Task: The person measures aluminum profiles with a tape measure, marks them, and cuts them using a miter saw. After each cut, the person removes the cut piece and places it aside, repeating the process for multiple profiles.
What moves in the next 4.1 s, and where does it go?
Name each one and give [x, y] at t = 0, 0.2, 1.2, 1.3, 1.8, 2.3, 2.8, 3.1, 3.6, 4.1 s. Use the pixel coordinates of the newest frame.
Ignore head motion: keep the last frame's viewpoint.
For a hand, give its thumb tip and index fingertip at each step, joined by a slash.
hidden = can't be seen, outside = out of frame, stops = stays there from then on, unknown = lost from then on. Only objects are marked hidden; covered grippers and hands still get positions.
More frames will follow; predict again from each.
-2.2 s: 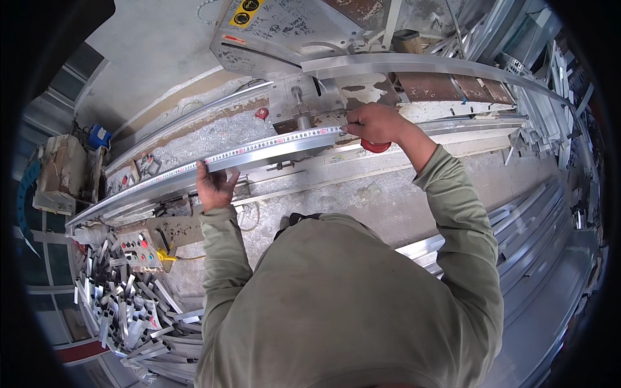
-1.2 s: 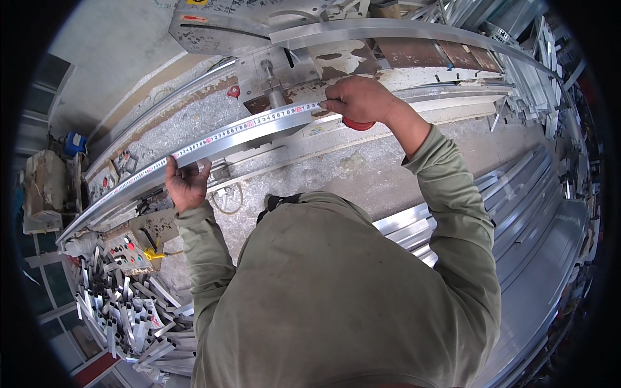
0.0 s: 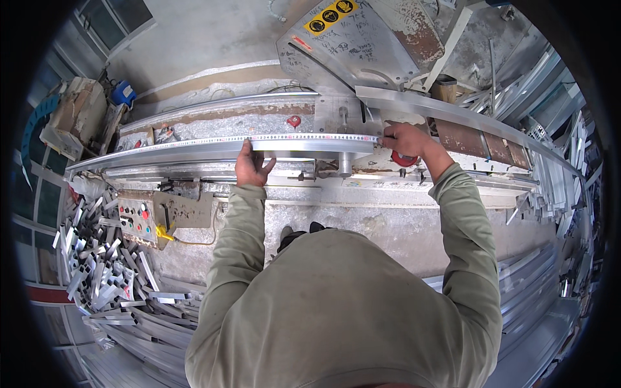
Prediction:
long aluminum profile: [223, 148] [205, 152] [166, 152] stops
red tape measure: [405, 158] [392, 169] [318, 198] [309, 199] [225, 207] [138, 214] [137, 201] [137, 201] hidden hidden
left hand: [245, 142]/[253, 140] [220, 159]/[227, 158] [214, 186]/[235, 182] [228, 193]/[252, 190] [216, 205]/[221, 203] [135, 212]/[135, 219] [238, 183]/[239, 178] [307, 129]/[313, 129] [301, 134]/[295, 126] [290, 133]/[287, 131]
right hand: [380, 142]/[385, 140] [363, 156]/[368, 155] [287, 190]/[293, 195] [278, 193]/[283, 196] [216, 189]/[221, 182] [243, 206]/[252, 207] [330, 243]/[334, 249] [361, 229]/[360, 235] [423, 190]/[412, 191] [421, 177]/[421, 177]

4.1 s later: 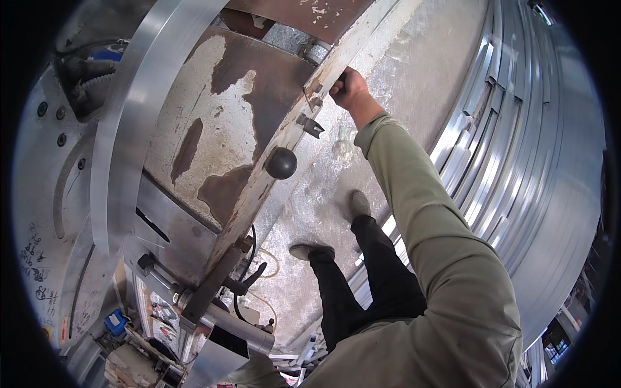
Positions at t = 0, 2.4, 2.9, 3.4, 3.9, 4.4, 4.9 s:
left hand: [179, 305]/[174, 285] [171, 321]/[168, 289] [170, 324]/[168, 291] [171, 307]/[171, 275] [174, 305]/[174, 281] [175, 315]/[172, 295] [184, 310]/[181, 278]

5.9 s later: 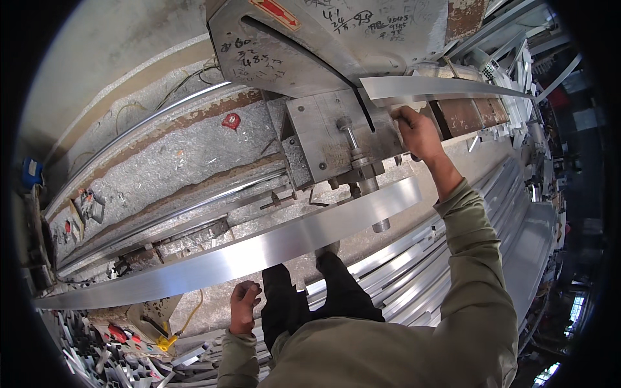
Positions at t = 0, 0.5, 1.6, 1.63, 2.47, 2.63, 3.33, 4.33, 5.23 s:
long aluminum profile: [199, 270] [174, 271] [125, 264] [113, 262] [110, 236] [111, 217] [172, 151] stops
left hand: [254, 286]/[254, 284] [185, 289]/[191, 273] [113, 285]/[120, 262] [110, 280]/[119, 259] [87, 253]/[94, 240] [72, 238]/[79, 226] [98, 186]/[104, 182] stops
right hand: [402, 122]/[398, 118] [412, 121]/[423, 106] [381, 205]/[359, 154] [382, 207]/[362, 156] [374, 195]/[375, 170] [329, 148]/[338, 111] [334, 280]/[340, 269] [331, 281]/[337, 273] [322, 279]/[328, 269]

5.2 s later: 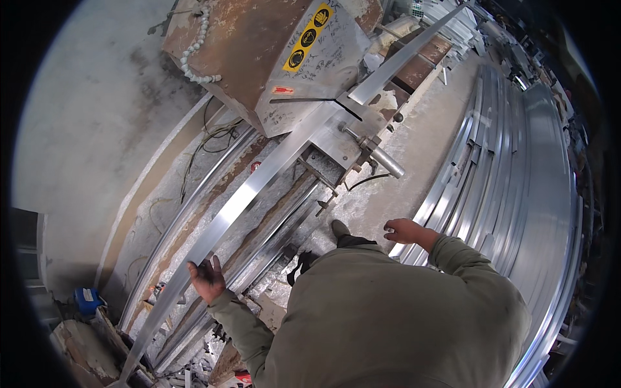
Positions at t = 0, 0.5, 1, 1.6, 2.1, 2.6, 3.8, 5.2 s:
long aluminum profile: [223, 219] [220, 224] [144, 255] [144, 255] [144, 255] [144, 255] [151, 272] [158, 258]
left hand: [187, 263]/[191, 257] [189, 260]/[197, 253] [276, 321]/[275, 316] [338, 373]/[338, 372] outside outside [134, 363]/[123, 358] [136, 357]/[122, 351]
right hand: [386, 237]/[386, 229] [376, 245]/[376, 237] [366, 232]/[364, 226] [315, 299]/[311, 294] outside outside outside [254, 387]/[262, 386]

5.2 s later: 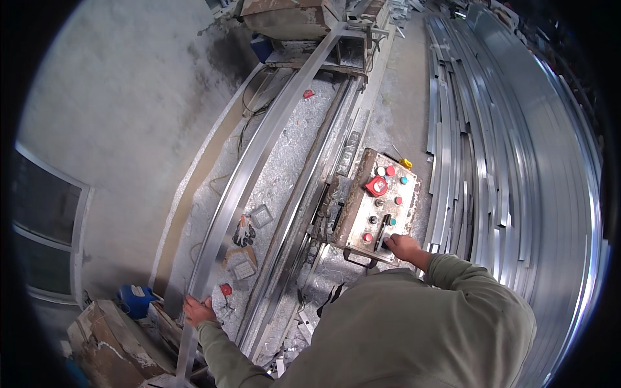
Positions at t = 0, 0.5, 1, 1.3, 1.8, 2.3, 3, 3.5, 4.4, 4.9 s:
long aluminum profile: [234, 189] [231, 187] [236, 189] [236, 189] [235, 191] [224, 216] [228, 216] [226, 217] [235, 212] [233, 201]
right hand: [388, 239]/[394, 242] [403, 196]/[403, 181] [405, 197]/[404, 179] [405, 197]/[404, 179] [403, 198]/[403, 179] [404, 194]/[402, 177] [409, 186]/[403, 170] [406, 186]/[402, 171] [418, 191]/[419, 180] [387, 250]/[396, 245]

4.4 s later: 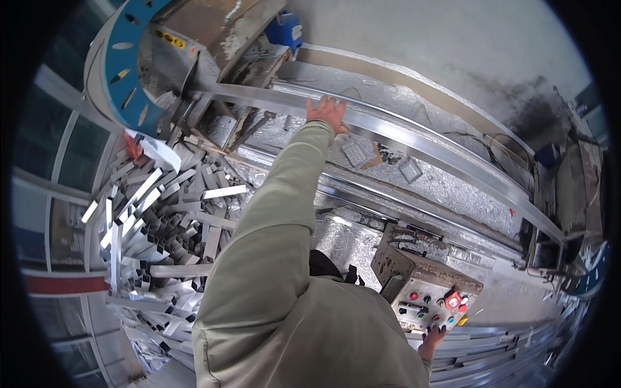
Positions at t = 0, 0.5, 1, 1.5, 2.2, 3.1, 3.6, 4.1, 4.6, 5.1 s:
long aluminum profile: [403, 136] [430, 144] [443, 149] [449, 151] [471, 161] [452, 245] [446, 256] [341, 216] [406, 203] [445, 219]
red tape measure: [453, 301] [453, 301] [453, 301] [453, 301] [453, 301] [453, 301] [453, 301] [453, 301] [453, 301] [457, 288]
left hand: [346, 131]/[341, 104] [325, 125]/[325, 97] [324, 125]/[322, 96] [324, 124]/[323, 95] [371, 140]/[393, 119] [310, 263]/[326, 247] [294, 267]/[307, 240] [302, 232]/[310, 210] [301, 193]/[312, 171] [325, 254]/[338, 237]
right hand: [436, 326]/[443, 324] [394, 308]/[395, 314] [392, 310]/[394, 310] [389, 314]/[397, 314] [369, 327]/[373, 327] [465, 253]/[456, 237] [481, 259]/[472, 251] [481, 277]/[466, 269] [447, 306]/[444, 303] [441, 286]/[455, 280]

